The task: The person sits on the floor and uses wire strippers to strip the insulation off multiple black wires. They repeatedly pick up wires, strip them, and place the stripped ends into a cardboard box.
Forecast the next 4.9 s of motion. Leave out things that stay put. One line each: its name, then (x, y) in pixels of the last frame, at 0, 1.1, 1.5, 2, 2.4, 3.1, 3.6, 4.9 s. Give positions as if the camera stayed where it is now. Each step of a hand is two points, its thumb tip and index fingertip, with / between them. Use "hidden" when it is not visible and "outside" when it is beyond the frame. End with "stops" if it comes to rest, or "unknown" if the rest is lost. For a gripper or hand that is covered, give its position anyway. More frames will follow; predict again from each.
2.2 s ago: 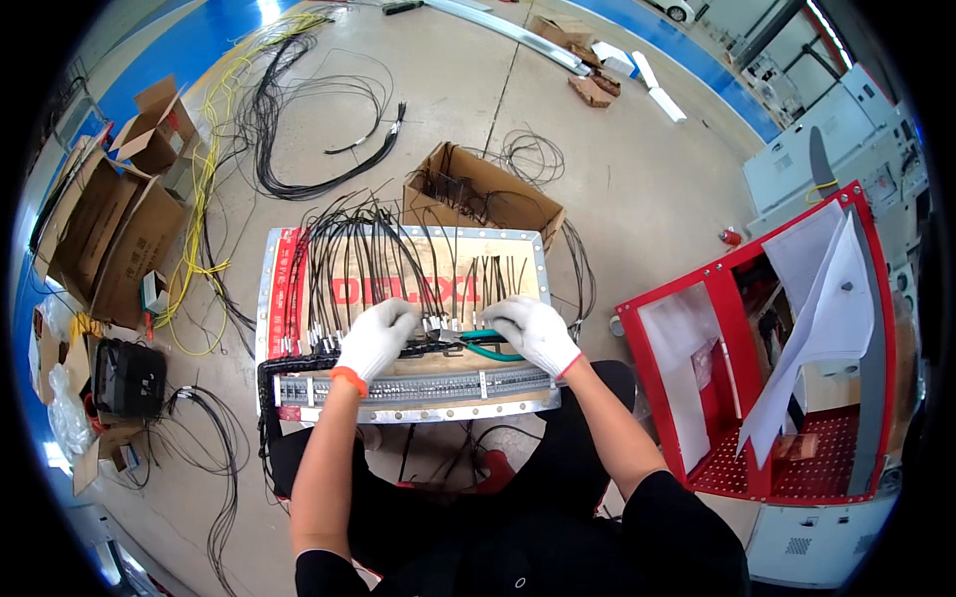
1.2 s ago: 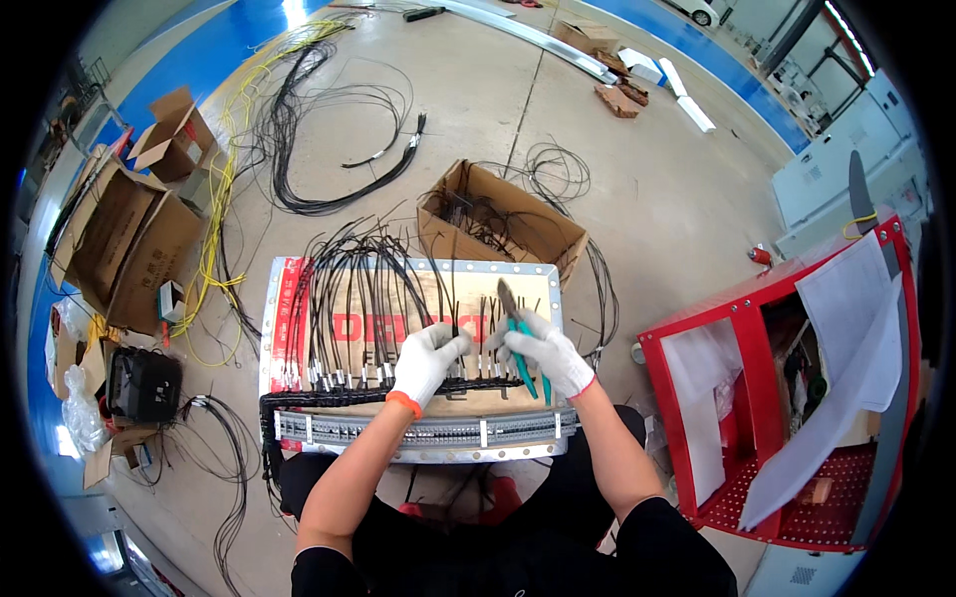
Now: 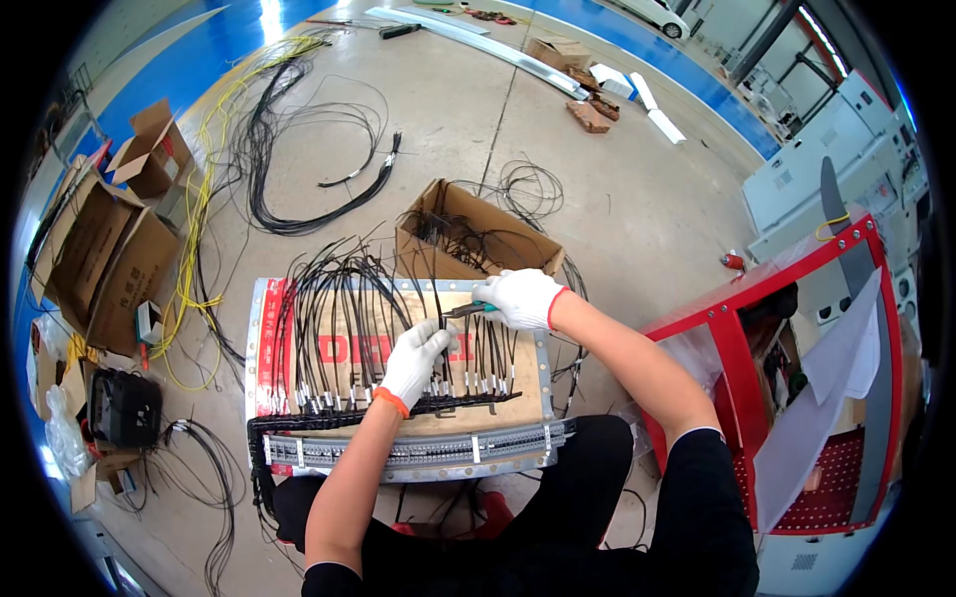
green-handled wire strippers: (482, 307) (473, 305) (464, 288) (455, 366) (443, 359) (457, 351) (458, 349) (470, 294)
bunch of black wire ends: (436, 284) (427, 265) (450, 309) hidden hidden hidden hidden hidden
bunch of black wire ends: hidden hidden hidden hidden (404, 308) (409, 319) (398, 324) (437, 305)
left hand: (445, 333)/(455, 332) (431, 310)/(437, 307) (442, 326)/(445, 320) (413, 368)/(397, 348) (422, 374)/(404, 352) (440, 387)/(425, 364) (431, 378)/(405, 350) (451, 352)/(453, 344)
right hand: (485, 316)/(484, 301) (485, 297)/(478, 292) (445, 298)/(454, 303) (450, 377)/(455, 362) (443, 372)/(448, 360) (443, 380)/(454, 357) (439, 371)/(442, 361) (454, 312)/(467, 294)

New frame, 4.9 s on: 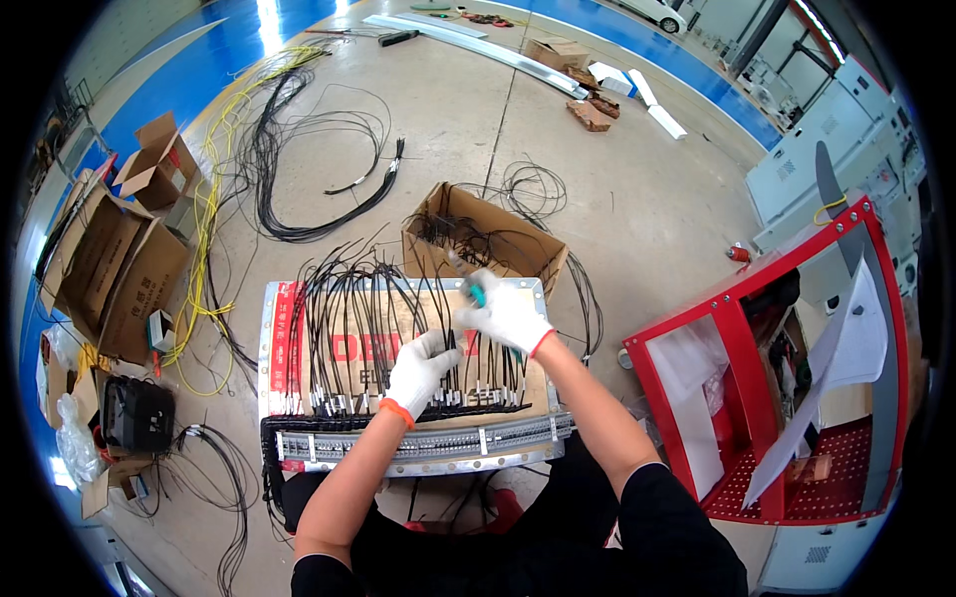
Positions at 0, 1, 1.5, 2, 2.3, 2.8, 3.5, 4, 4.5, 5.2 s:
green-handled wire strippers: (475, 291) (482, 316) (476, 317) (469, 283) (504, 268) (493, 331) (462, 290) (493, 307) (477, 315) (472, 316)
bunch of black wire ends: (444, 303) (440, 295) (428, 286) (449, 309) hidden hidden hidden hidden hidden hidden
bunch of black wire ends: hidden hidden hidden hidden hidden (418, 314) (425, 302) stops
left hand: (458, 348)/(460, 341) (455, 342)/(460, 341) (441, 320)/(453, 320) (436, 331)/(436, 321) (424, 373)/(428, 371) (443, 378)/(441, 381) (442, 342)/(444, 344) (445, 337)/(448, 338) stops
right hand: (460, 309)/(472, 292) (494, 321)/(483, 307) (493, 314)/(489, 306) (450, 291)/(458, 292) (500, 276)/(510, 246) (479, 340)/(489, 333) (453, 306)/(457, 292) (498, 314)/(501, 299) (480, 329)/(485, 314) (478, 325)/(479, 312)

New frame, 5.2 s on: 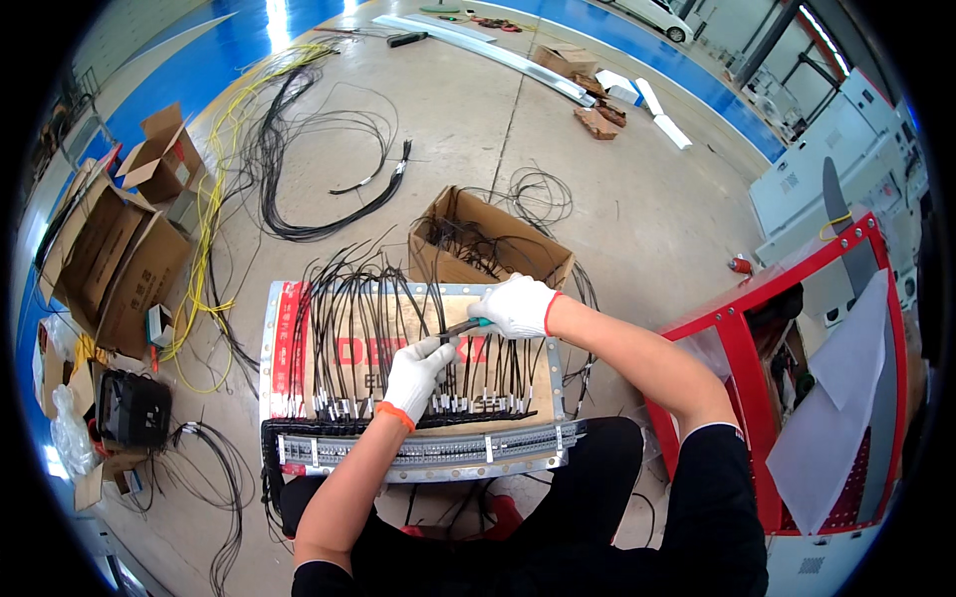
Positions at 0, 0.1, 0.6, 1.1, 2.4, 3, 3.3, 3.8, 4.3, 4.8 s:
green-handled wire strippers: (480, 322) (478, 321) (474, 320) (496, 287) (482, 313) (473, 317) (466, 319) (461, 320) (467, 294) (486, 327)
bunch of black wire ends: (438, 303) (436, 302) (421, 281) (404, 266) hidden hidden hidden hidden hidden hidden
bunch of black wire ends: hidden hidden hidden hidden (419, 298) (417, 300) (417, 300) (409, 291) (444, 320) hidden
left hand: (452, 346)/(457, 342) (451, 348)/(454, 344) (442, 325)/(436, 320) (419, 313)/(424, 308) (437, 347)/(437, 337) (437, 346)/(439, 343) (436, 348)/(438, 345) (424, 323)/(423, 315) (425, 339)/(424, 331) (414, 373)/(413, 372)
right hand: (485, 332)/(487, 318) (481, 333)/(483, 319) (486, 324)/(494, 303) (480, 296)/(480, 282) (492, 321)/(495, 309) (495, 321)/(491, 315) (478, 328)/(480, 316) (477, 322)/(477, 311) (444, 300)/(443, 311) (471, 342)/(459, 338)

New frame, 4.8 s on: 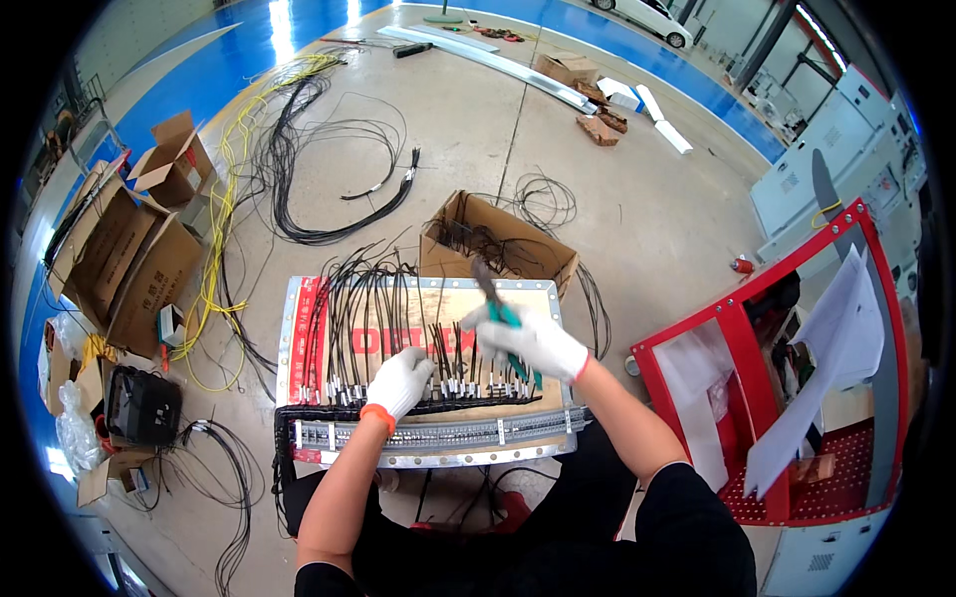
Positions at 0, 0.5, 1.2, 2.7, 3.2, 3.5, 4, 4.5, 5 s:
green-handled wire strippers: (500, 312) (485, 379) (484, 376) (462, 313) (475, 303) (469, 271) (518, 328) (481, 394) (493, 383)
bunch of black wire ends: hidden (422, 308) (418, 303) (425, 293) (408, 263) (442, 301) hidden hidden hidden
left hand: (430, 362)/(429, 362) (440, 355)/(439, 360) (437, 344)/(437, 339) (431, 333)/(435, 333) (411, 301)/(411, 298) (429, 326)/(428, 319) (400, 364)/(402, 364) (392, 369)/(385, 359) (413, 370)/(401, 367)
right hand: (487, 325)/(475, 323) (480, 390)/(490, 383) (477, 386)/(485, 380) (473, 324)/(474, 313) (481, 307)/(478, 294) (453, 278)/(453, 286) (497, 343)/(486, 333) (480, 406)/(489, 395) (499, 394)/(506, 383)

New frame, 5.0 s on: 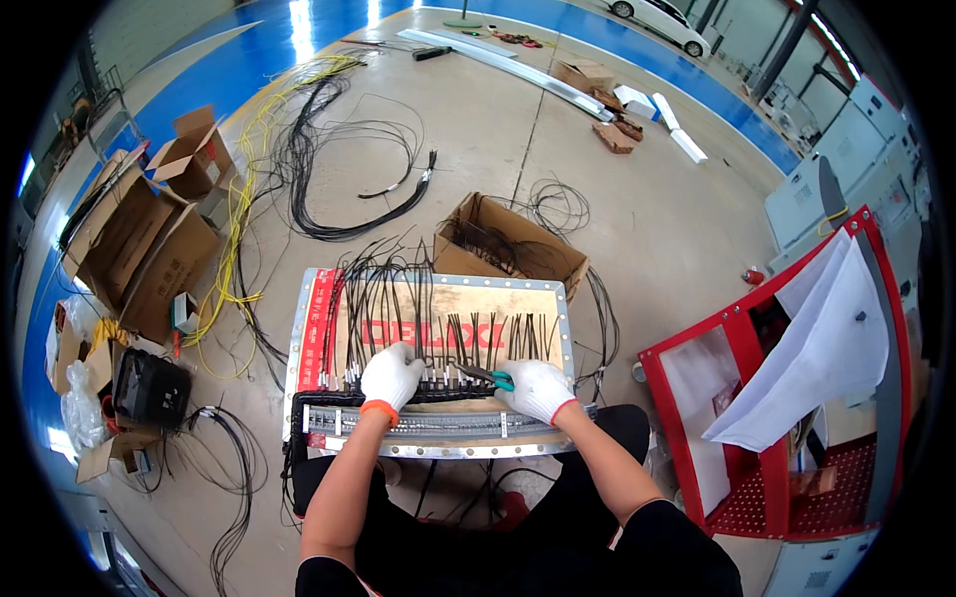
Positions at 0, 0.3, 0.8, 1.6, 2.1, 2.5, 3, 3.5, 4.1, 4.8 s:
green-handled wire strippers: (497, 379) (499, 379) (499, 380) (501, 381) (486, 303) (472, 308) (467, 308) (509, 247) (445, 338) (433, 322)
bunch of black wire ends: hidden hidden (437, 305) (435, 288) (435, 270) (433, 270) (432, 238) (476, 240) hidden hidden
left hand: (420, 364)/(408, 360) (415, 347)/(417, 331) (438, 355)/(427, 354) (441, 330)/(446, 325) (443, 329)/(448, 326) (444, 327)/(448, 328) (430, 301)/(430, 297) (405, 315)/(410, 317) (402, 358)/(408, 341) (422, 360)/(420, 362)
right hand: (502, 390)/(510, 379) (502, 392)/(510, 380) (503, 391)/(512, 380) (508, 394)/(513, 376) (498, 313)/(502, 301) (483, 320)/(487, 307) (482, 308)/(486, 295) (485, 242)/(479, 250) (436, 356)/(434, 352) (420, 341)/(428, 341)

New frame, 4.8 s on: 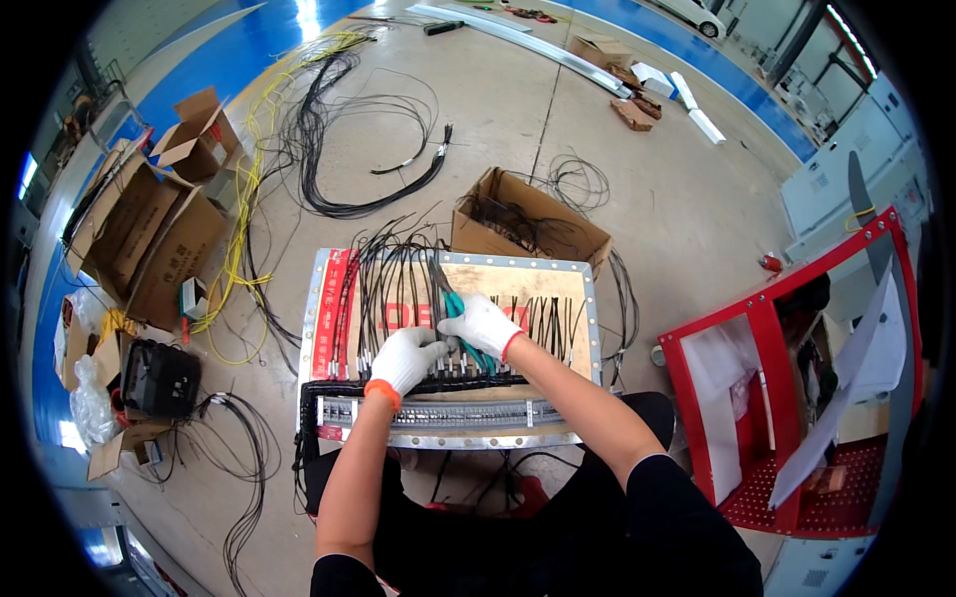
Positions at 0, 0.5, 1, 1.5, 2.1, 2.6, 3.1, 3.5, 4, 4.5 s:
green-handled wire strippers: (454, 304) (456, 269) (486, 284) (475, 289) (469, 289) (485, 235) (555, 220) (464, 306) (476, 289) (462, 286)
bunch of black wire ends: (432, 291) (440, 276) (440, 267) (438, 266) (436, 246) (468, 273) hidden hidden hidden hidden
left hand: (442, 345)/(440, 347) (452, 311)/(458, 316) (449, 308)/(456, 312) (449, 308)/(457, 315) (439, 284)/(442, 286) (454, 295)/(448, 293) (417, 330)/(418, 338) (441, 341)/(436, 343) (433, 312)/(437, 308) (433, 313)/(439, 314)
right hand: (441, 325)/(449, 325) (444, 290)/(452, 291) (494, 295)/(482, 286) (497, 295)/(481, 286) (480, 297)/(482, 285) (471, 246)/(470, 258) (534, 215)/(520, 225) (458, 322)/(467, 316) (484, 300)/(482, 286) (472, 295)/(465, 285)

